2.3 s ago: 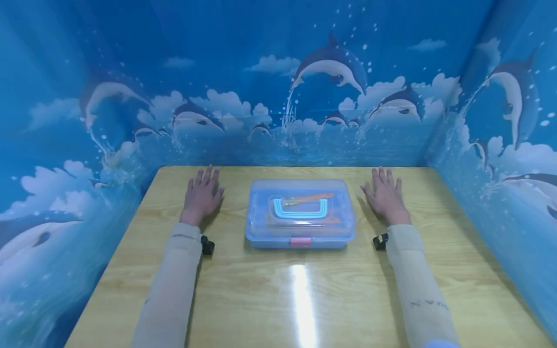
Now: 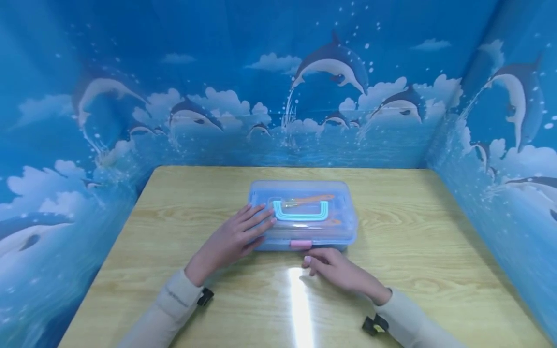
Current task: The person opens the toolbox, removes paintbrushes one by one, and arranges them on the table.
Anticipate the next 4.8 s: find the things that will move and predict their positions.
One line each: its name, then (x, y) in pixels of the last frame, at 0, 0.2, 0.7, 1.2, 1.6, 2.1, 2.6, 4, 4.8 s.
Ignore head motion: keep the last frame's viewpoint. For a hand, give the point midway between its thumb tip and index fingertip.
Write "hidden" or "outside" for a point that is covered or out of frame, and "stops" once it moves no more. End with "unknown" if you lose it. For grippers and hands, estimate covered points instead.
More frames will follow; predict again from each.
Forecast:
right hand: (303, 260) (306, 253) (302, 246) (302, 244) (303, 245) (304, 250) (303, 252) (308, 266) (308, 262)

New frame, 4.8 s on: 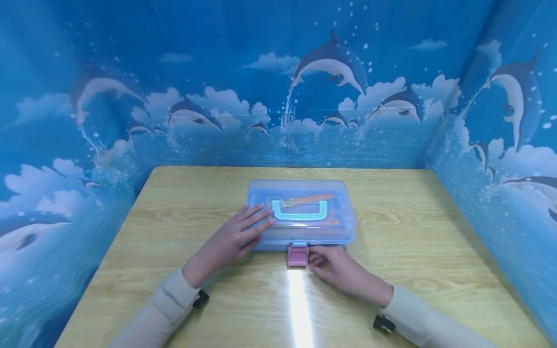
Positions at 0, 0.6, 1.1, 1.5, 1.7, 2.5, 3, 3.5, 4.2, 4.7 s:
left hand: (267, 231) (267, 231) (267, 231) (267, 230) (266, 231) (265, 231) (263, 228) (262, 223) (260, 219) (256, 230)
right hand: (307, 262) (317, 259) (333, 232) (336, 229) (336, 230) (338, 229) (335, 229) (338, 226) (342, 210) (344, 199)

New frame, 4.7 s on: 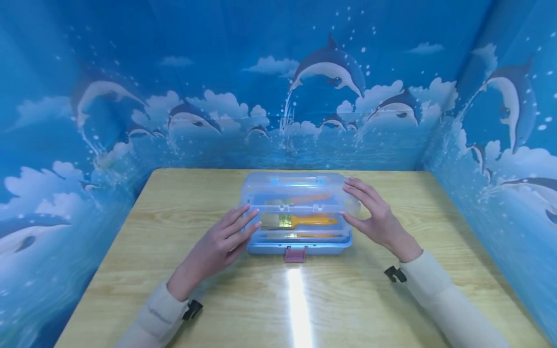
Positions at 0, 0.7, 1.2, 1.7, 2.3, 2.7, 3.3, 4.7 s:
blue plastic toolbox with clear lid: (298, 214) (297, 211) (297, 208) (296, 206) (296, 205) stops
left hand: (255, 232) (252, 238) (247, 243) (241, 252) (243, 256) stops
right hand: (343, 200) (343, 182) (342, 174) (339, 163) (338, 159) (338, 155) (341, 147) (339, 146)

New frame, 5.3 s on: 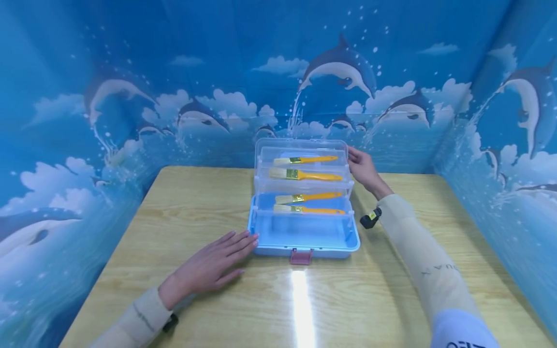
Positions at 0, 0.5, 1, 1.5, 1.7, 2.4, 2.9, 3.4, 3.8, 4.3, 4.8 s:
right hand: (342, 150) (340, 157) (338, 163) (337, 167) (338, 168) (349, 171) (348, 172) (332, 174) (318, 188) (309, 199) (306, 204)

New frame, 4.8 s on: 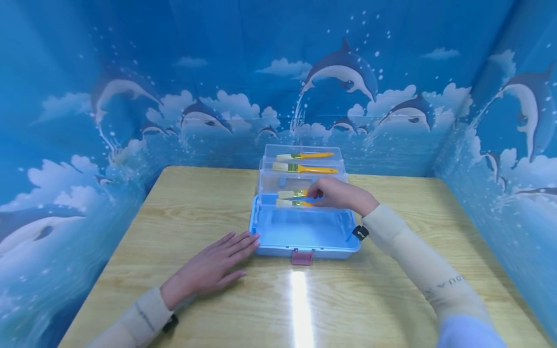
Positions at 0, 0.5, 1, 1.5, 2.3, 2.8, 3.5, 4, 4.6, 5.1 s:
orange-handled paintbrush: (310, 204) (310, 202) (310, 201) (308, 198) (302, 195) (304, 194) (310, 195) (320, 196) (330, 190) (338, 189)
right hand: (308, 205) (307, 205) (308, 205) (306, 201) (301, 198) (303, 197) (311, 200) (320, 201) (334, 195) (340, 194)

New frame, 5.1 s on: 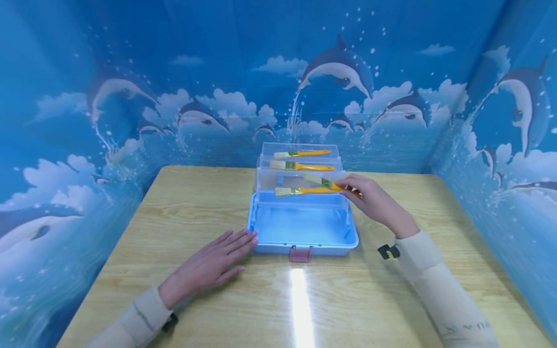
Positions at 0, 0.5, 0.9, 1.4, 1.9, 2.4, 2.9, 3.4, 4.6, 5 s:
orange-handled paintbrush: (335, 187) (342, 187) (346, 186) (351, 189) (355, 194) (359, 196) (364, 198) (371, 199) (373, 204) (371, 205)
right hand: (337, 192) (345, 192) (348, 191) (354, 193) (358, 198) (361, 200) (367, 201) (375, 202) (376, 208) (373, 207)

